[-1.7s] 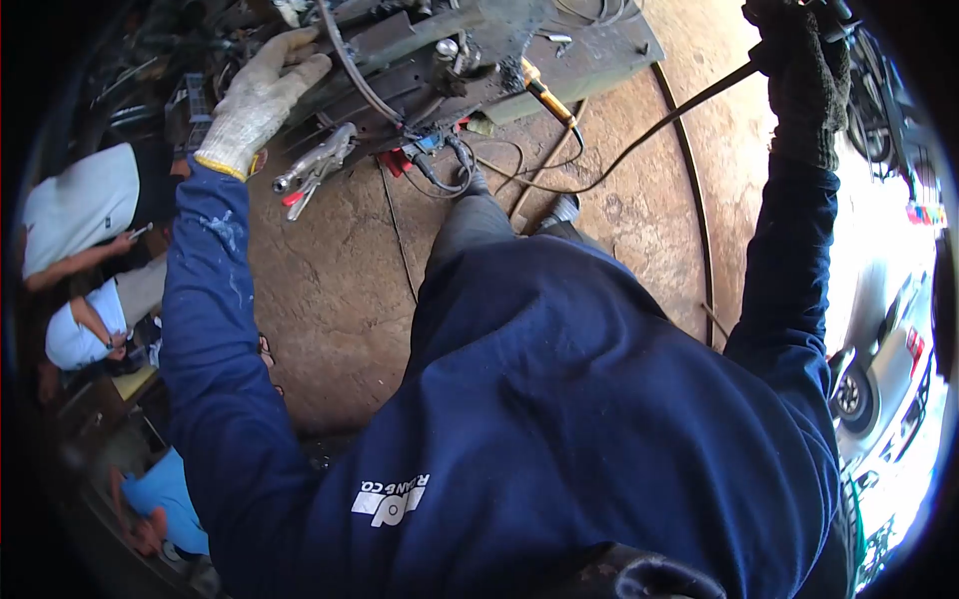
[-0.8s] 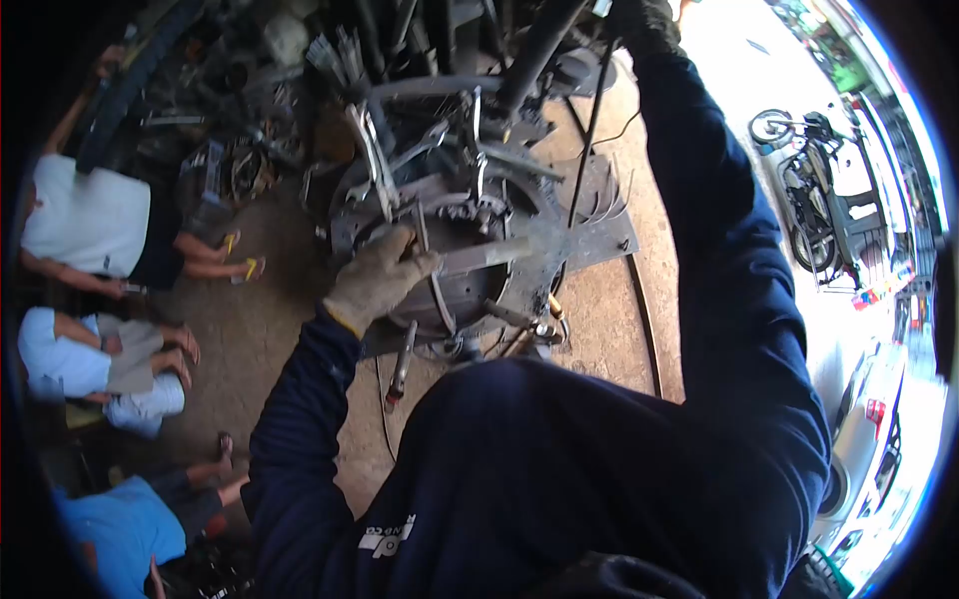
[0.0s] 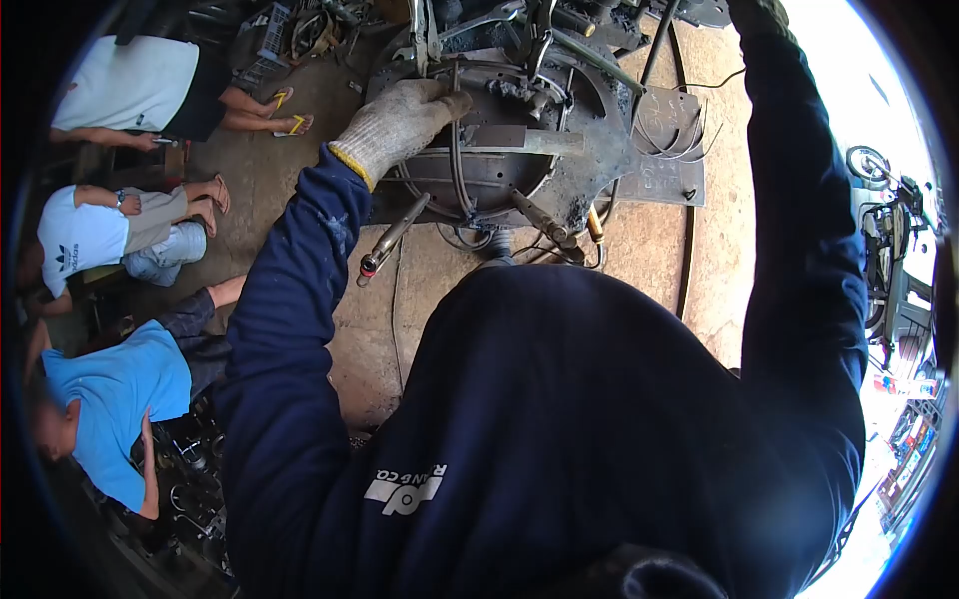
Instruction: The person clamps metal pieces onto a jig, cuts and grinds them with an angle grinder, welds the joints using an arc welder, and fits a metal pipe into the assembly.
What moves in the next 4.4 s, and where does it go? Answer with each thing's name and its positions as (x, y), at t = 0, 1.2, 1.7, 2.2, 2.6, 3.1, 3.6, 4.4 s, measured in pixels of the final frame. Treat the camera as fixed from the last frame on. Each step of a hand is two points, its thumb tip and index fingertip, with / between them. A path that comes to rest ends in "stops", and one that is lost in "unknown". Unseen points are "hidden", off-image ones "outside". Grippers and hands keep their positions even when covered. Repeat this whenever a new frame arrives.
plain steel locking pliers: (547, 226) (547, 226) (554, 230) (561, 230) (568, 234) (575, 237) (574, 234) (585, 237)
left hand: (469, 101)/(446, 105) (336, 169)/(339, 147) (546, 246)/(548, 207) (559, 250)/(570, 213) (557, 246)/(560, 217) (566, 267)/(575, 230) (562, 242)/(557, 214) (566, 241)/(557, 216)
right hand: outside (647, 263)/(641, 276) (569, 248)/(547, 220) (578, 236)/(564, 205) (571, 234)/(567, 206) (562, 241)/(559, 215) (549, 289)/(543, 229) (562, 292)/(545, 238)

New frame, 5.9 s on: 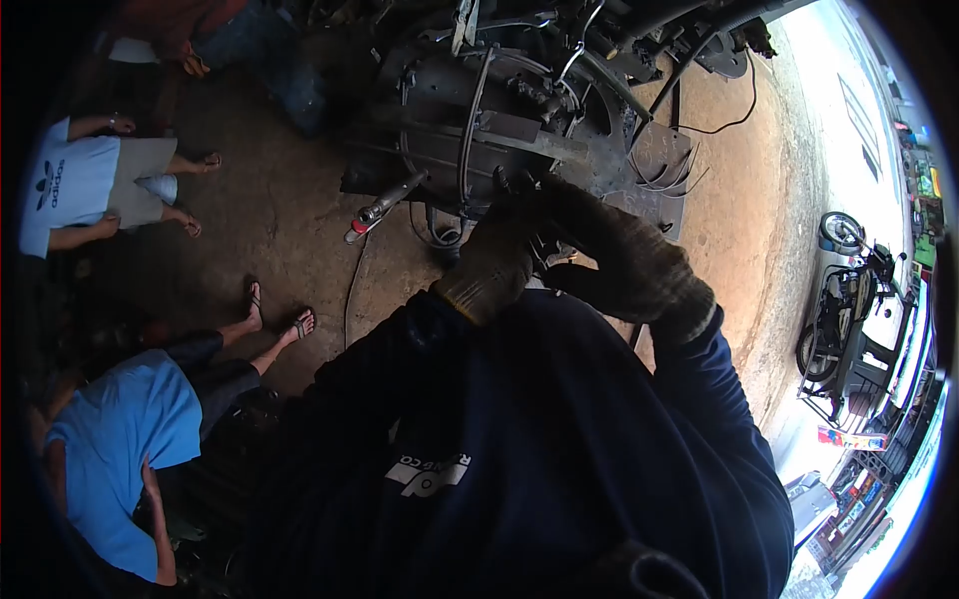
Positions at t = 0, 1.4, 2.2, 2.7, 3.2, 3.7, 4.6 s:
plain steel locking pliers: (527, 225) (538, 193) (520, 173) (523, 168) (530, 182) (549, 189) (545, 186)
left hand: (543, 208)/(553, 198) (508, 151)/(543, 167) (490, 129)/(526, 147) (493, 126)/(536, 144) (513, 130)/(553, 155) (511, 134)/(551, 149) (508, 133)/(529, 136)
right hand: (555, 273)/(551, 181) (543, 217)/(541, 199) (518, 207)/(523, 150) (523, 216)/(523, 158) (527, 232)/(527, 156) (596, 176)/(588, 137) (597, 193)/(589, 209)

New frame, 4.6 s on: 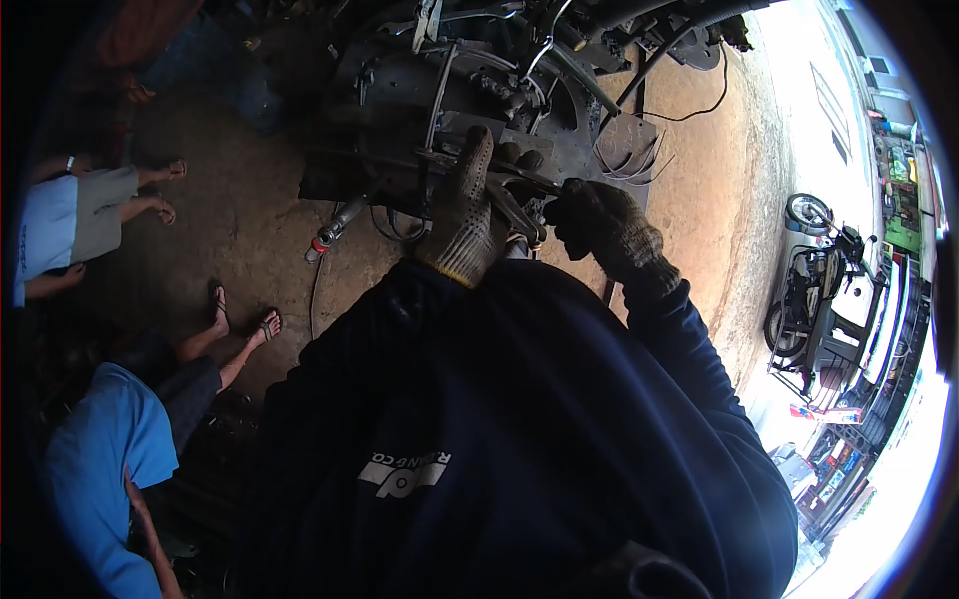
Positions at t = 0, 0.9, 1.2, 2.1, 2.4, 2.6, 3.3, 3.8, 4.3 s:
left hand: (472, 135)/(493, 136) (482, 130)/(514, 145) (482, 133)/(517, 152) (489, 129)/(513, 146) (505, 135)/(510, 142) (499, 140)/(512, 148) (515, 146)/(525, 166) (513, 142)/(534, 159) (511, 143)/(520, 155)
right hand: (564, 195)/(555, 210) (539, 225)/(552, 142) (520, 217)/(515, 149) (510, 211)/(506, 155) (514, 212)/(508, 154) (522, 210)/(510, 157) (568, 166)/(556, 197) (559, 191)/(553, 182) (518, 213)/(520, 158)

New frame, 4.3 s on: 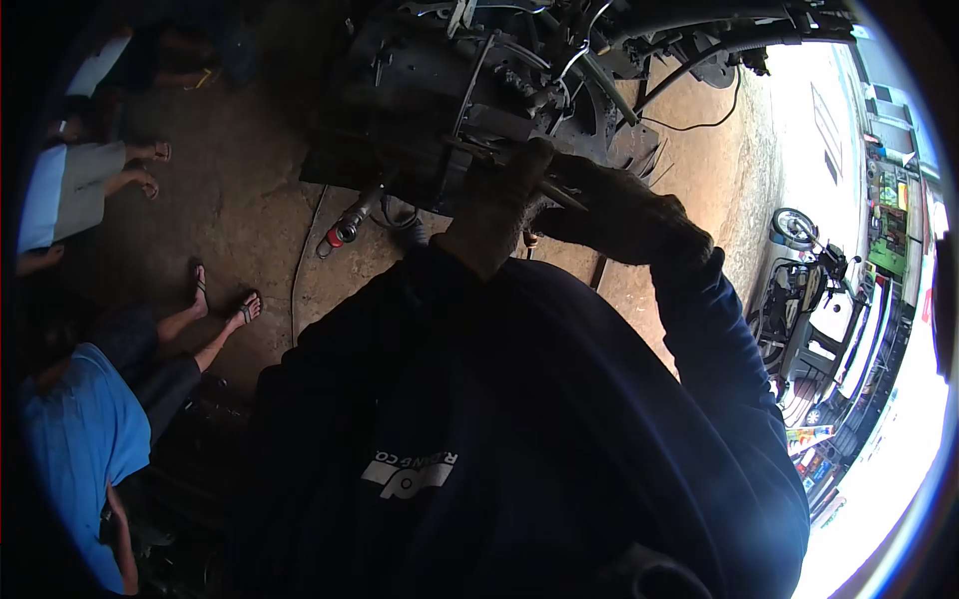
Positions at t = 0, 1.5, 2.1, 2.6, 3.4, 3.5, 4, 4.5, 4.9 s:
plain steel locking pliers: (539, 180) (516, 170) (514, 169) (515, 169) (516, 172) (515, 173) (511, 167) (508, 166) (503, 162)
left hand: (544, 146)/(547, 158) (482, 197)/(472, 174) (464, 169)/(435, 148) (447, 158)/(435, 161) (445, 156)/(435, 155) (444, 156)/(433, 155) (494, 215)/(472, 202) (550, 210)/(561, 166) (540, 192)/(562, 158)
right hand: (544, 219)/(546, 161) (544, 218)/(549, 166) (541, 218)/(551, 163) (542, 232)/(552, 166) (544, 229)/(549, 170) (542, 229)/(546, 172) (539, 221)/(548, 177) (537, 217)/(535, 190) (538, 195)/(537, 178)

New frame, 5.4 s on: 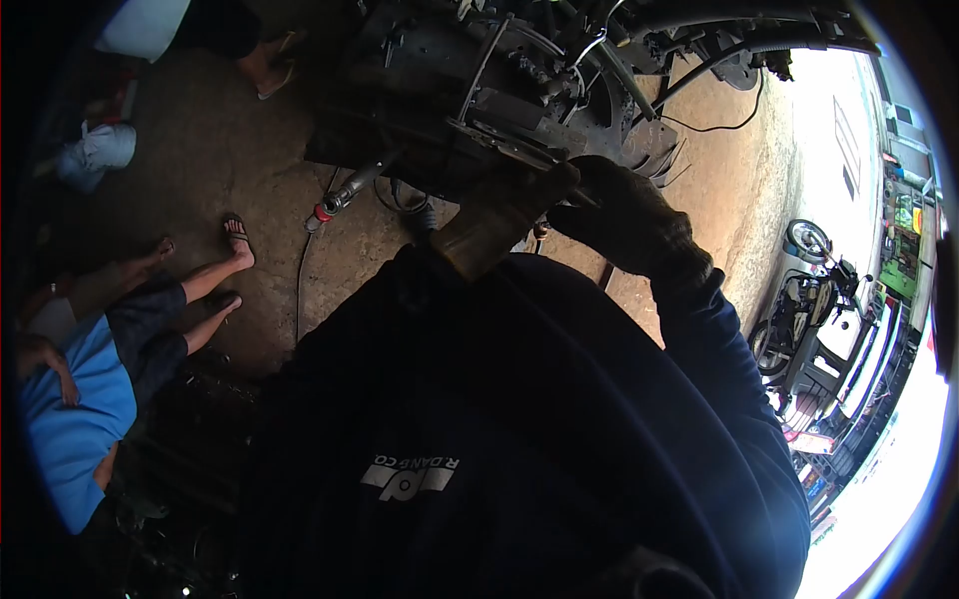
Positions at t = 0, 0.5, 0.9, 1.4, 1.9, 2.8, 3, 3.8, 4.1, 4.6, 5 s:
left hand: (563, 168)/(564, 158) (452, 190)/(474, 157) (491, 68)/(432, 69) (498, 71)/(465, 66) (493, 68)/(471, 75) (457, 90)/(498, 88) (443, 92)/(494, 89) (448, 91)/(500, 93) stops
right hand: (555, 213)/(564, 166) (612, 251)/(627, 226) (556, 327)/(562, 324) (559, 324)/(561, 321) (508, 324)/(512, 325) (719, 151)/(713, 145) (665, 57)/(674, 62) (616, 74)/(635, 90) (635, 77)/(644, 88) (675, 228)/(652, 222) (570, 283)/(556, 287)

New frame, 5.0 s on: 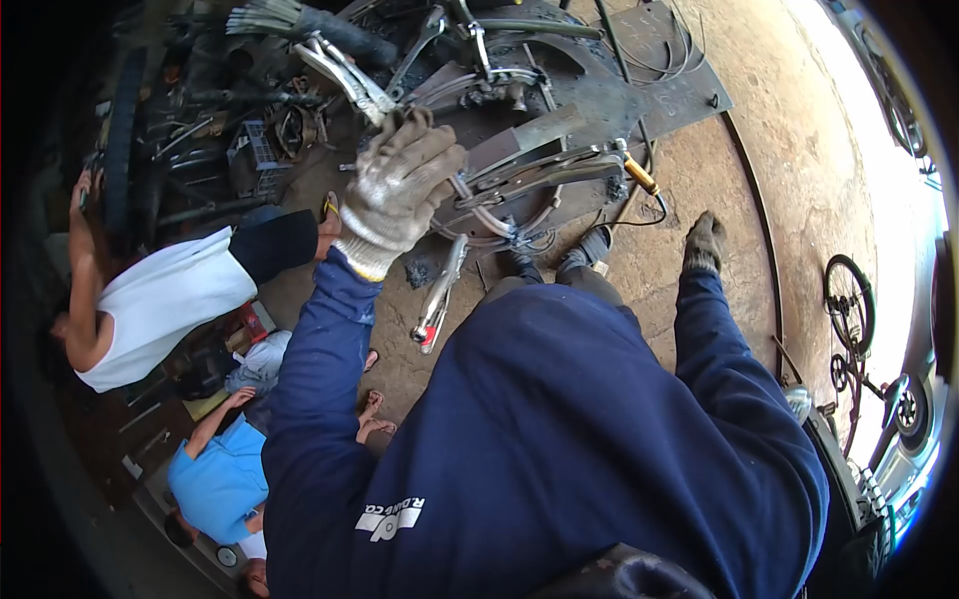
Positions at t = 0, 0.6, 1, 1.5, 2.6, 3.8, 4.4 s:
metal-handled ball-peen hammer: hidden hidden (368, 133) (293, 191) (451, 266) (335, 125) (374, 109)
left hand: (440, 185)/(459, 155) (385, 127)/(390, 104) (384, 133)/(385, 118) (281, 200)/(288, 195) (414, 154)/(428, 144) (350, 125)/(343, 120) (415, 120)/(413, 91)
right hand: (708, 211)/(699, 224) (663, 281)/(659, 293) (597, 318)/(593, 319) (589, 320)/(592, 317) (351, 308)/(404, 266) (318, 353)/(333, 321) (462, 386)/(488, 358)

